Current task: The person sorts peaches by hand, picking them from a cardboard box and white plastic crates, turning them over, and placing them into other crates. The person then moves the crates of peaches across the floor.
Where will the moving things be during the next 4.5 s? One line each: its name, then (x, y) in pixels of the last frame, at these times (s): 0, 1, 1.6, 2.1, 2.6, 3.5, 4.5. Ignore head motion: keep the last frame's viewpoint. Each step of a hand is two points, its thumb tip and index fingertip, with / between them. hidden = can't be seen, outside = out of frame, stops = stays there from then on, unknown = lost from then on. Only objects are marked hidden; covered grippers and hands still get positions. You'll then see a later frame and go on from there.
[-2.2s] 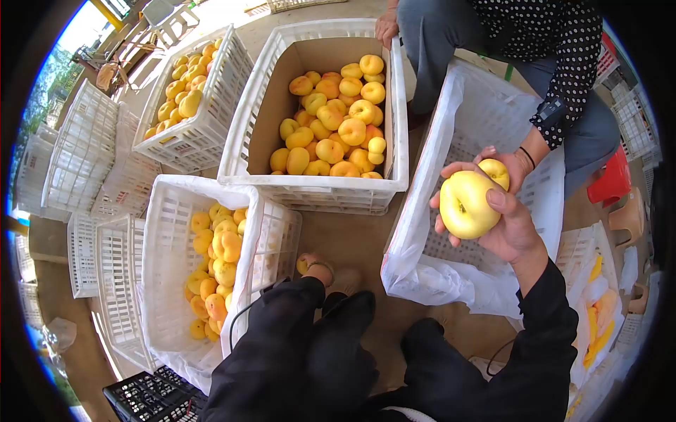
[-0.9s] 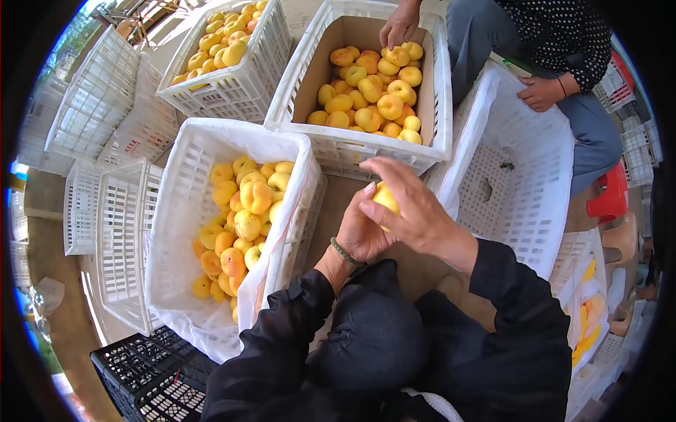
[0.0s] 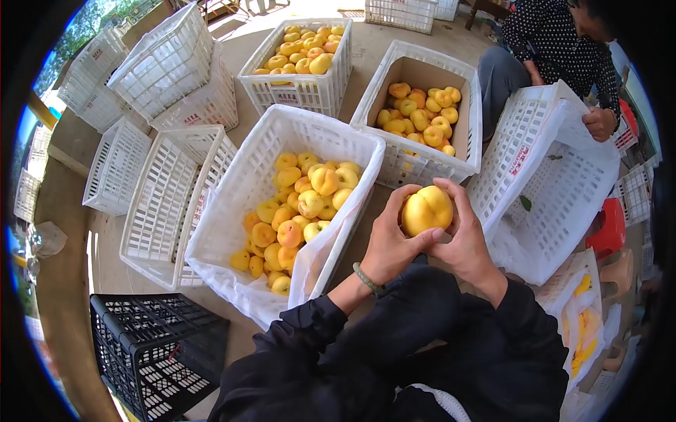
yellow peach: (427, 211) (424, 218) (391, 115) hidden hidden hidden hidden
left hand: (441, 231)/(420, 191) (429, 209)/(428, 196) (402, 107)/(398, 107) (396, 125)/(397, 121) (427, 153)/(409, 131) unknown
right hand: (417, 241)/(438, 185) (461, 310)/(466, 285) (486, 378)/(490, 372) (477, 391)/(480, 390) (465, 419)/(471, 421) (471, 417)/(476, 420) (484, 403)/(478, 413)

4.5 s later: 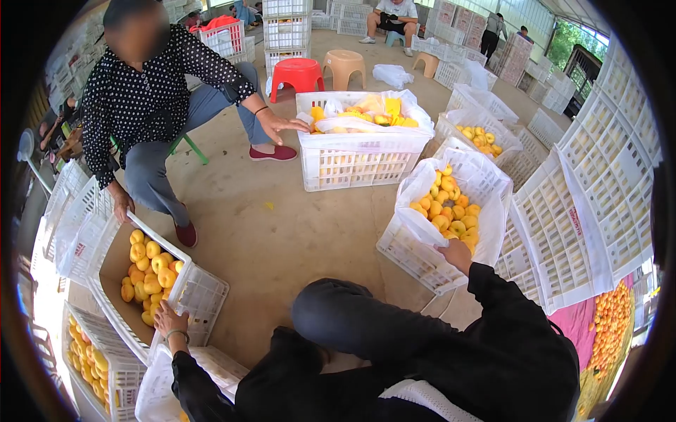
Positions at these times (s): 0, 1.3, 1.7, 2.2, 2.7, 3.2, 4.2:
white lined crate of peaches: (444, 216) (368, 217) (311, 200) (281, 192) (285, 187) (278, 189) (263, 196)
left hand: (185, 316)/(161, 301) (194, 309)/(163, 292) (196, 310)/(165, 293) (192, 311)/(163, 293) (180, 305)/(163, 298) (175, 295)/(167, 314) (198, 301)/(183, 318)
right hand: (434, 244)/(446, 245) (449, 168)/(455, 163) (390, 218)/(375, 223) (322, 229)/(311, 241) (359, 219)/(356, 226) (324, 217)/(319, 203) (323, 214)/(323, 209)

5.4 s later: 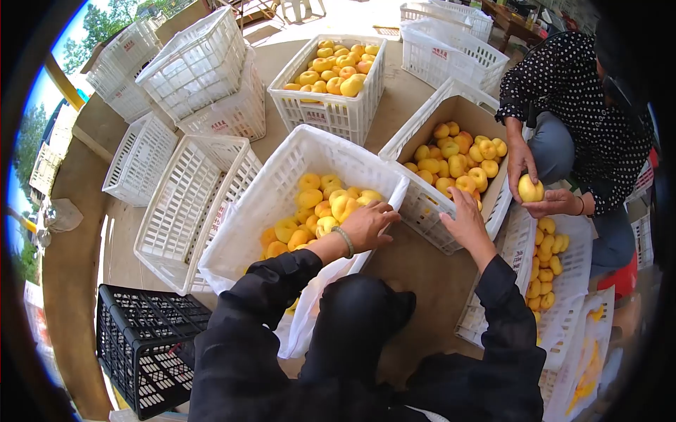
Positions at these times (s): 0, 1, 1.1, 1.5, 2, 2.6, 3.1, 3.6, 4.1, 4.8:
yellow peach with dark spots: hidden hidden hidden hidden hidden hidden hidden hidden (511, 171) (516, 205)
left hand: (388, 240)/(394, 220) (397, 235)/(398, 233) (396, 232)/(397, 232) (380, 264)/(397, 237) (315, 334)/(330, 329) (319, 332)/(331, 326) (450, 139)/(449, 128) (484, 154)/(496, 147) (515, 180)/(510, 163) (523, 217)/(516, 190)
right hand: (443, 215)/(451, 190) (467, 280)/(464, 260) (506, 275)/(505, 250) (396, 382)/(400, 369) (493, 208)/(485, 212) (437, 360)/(436, 351) (507, 331)/(520, 304) (503, 311)/(519, 298) (504, 319)/(516, 291) (533, 286)/(547, 250)

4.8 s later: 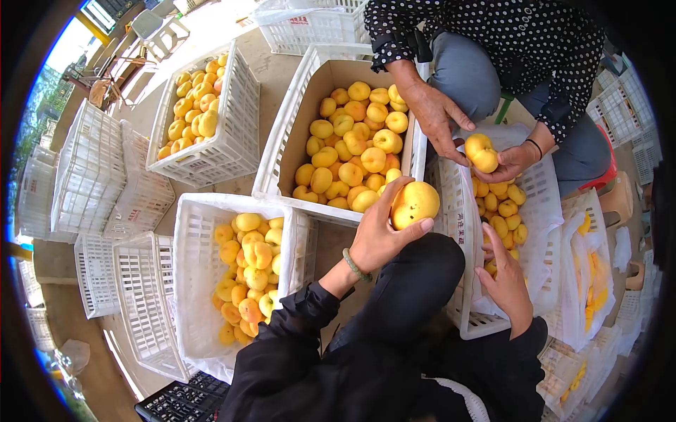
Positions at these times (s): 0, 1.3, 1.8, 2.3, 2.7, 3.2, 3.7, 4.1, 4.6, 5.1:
yellow peach with dark spots: (414, 207) (223, 235) hidden hidden hidden hidden hidden hidden hidden hidden
speckled yellow-orange peach: hidden hidden hidden hidden (349, 107) (450, 188) (501, 243) (527, 285) (450, 275) (229, 301)
left hand: (427, 223)/(410, 181) (218, 236)/(206, 226) (328, 116)/(325, 111) (337, 111)/(328, 107) (343, 96)/(343, 115) (433, 167)/(433, 205) (502, 254)/(506, 223) (525, 290)/(533, 266) (442, 258)/(451, 237) (214, 289)/(223, 288)
right hand: (477, 275)/(484, 230) (471, 306)/(467, 300) (471, 313)/(470, 303) (462, 315)/(471, 297) (468, 319)/(470, 307) (442, 211)/(449, 175) (503, 259)/(501, 227) (532, 297)/(527, 268) (479, 288)/(456, 267) (490, 291)/(504, 274)

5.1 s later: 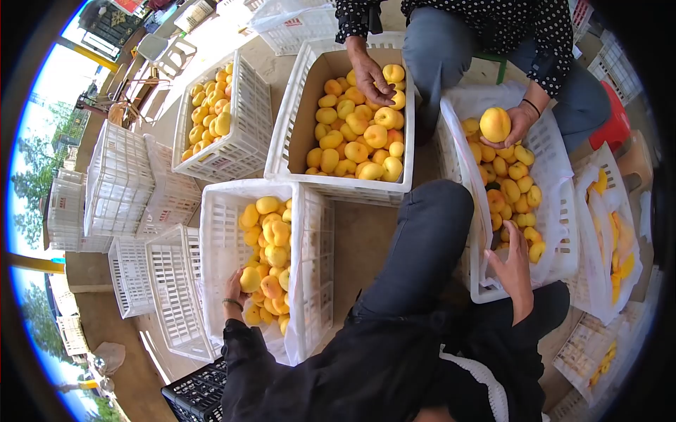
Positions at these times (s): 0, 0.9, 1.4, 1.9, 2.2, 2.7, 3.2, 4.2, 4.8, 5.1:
orange-blushed peach: hidden hidden hidden hidden hidden (519, 197) (474, 242) (176, 297) hidden hidden
left hand: (237, 268)/(246, 266) (467, 303)/(480, 291) (465, 315)/(474, 304) (454, 317)/(464, 314) (466, 310)/(478, 299) (498, 249)/(493, 190) (482, 259)/(487, 220) (162, 299)/(168, 291) (195, 290)/(191, 290) (190, 285)/(193, 287)
right hand: (494, 246)/(507, 227) (512, 305)/(513, 292) (557, 257)/(545, 245) (500, 204)/(492, 188) (499, 211)/(493, 187) (541, 176)/(501, 197) (496, 239)/(486, 217) (450, 278)/(447, 262) (480, 290)/(476, 275) (517, 278)/(515, 265)

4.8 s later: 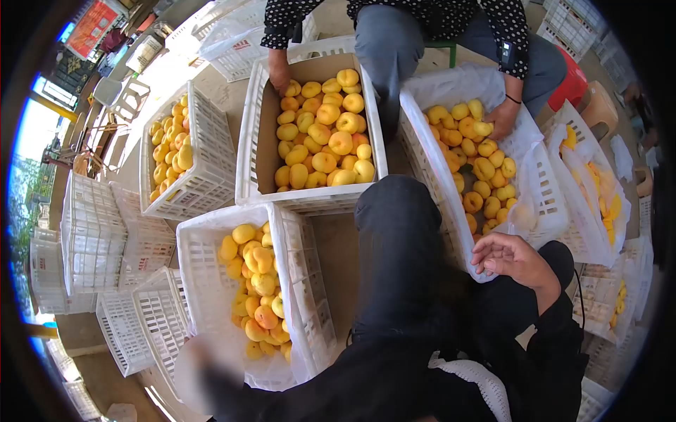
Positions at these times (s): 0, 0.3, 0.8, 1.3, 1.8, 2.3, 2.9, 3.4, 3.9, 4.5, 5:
yellow peach with red blush: hidden hidden hidden hidden (499, 162) (457, 194) (256, 285) (271, 305) hidden hidden hidden
flat yellow peach: hidden hidden hidden hidden hidden hidden hidden hidden hidden (468, 180) (451, 205)
left hand: (189, 336)/(185, 337) (183, 331)/(186, 333) (233, 241)/(239, 238) (354, 235)/(356, 232) (409, 222)/(410, 212) (470, 213)/(458, 167) (242, 266)/(263, 265) (276, 309)/(277, 295) (313, 237)/(312, 221) (461, 157)/(462, 161) (439, 171)/(448, 190)
right hand: (486, 265)/(477, 252) (518, 245)/(512, 234) (509, 168)/(505, 159) (511, 171)/(508, 160) (505, 170)/(500, 160) (492, 198)/(475, 205) (487, 305)/(485, 274) (504, 208)/(499, 192) (463, 187)/(455, 178) (483, 150)/(480, 168) (465, 222)/(459, 205)

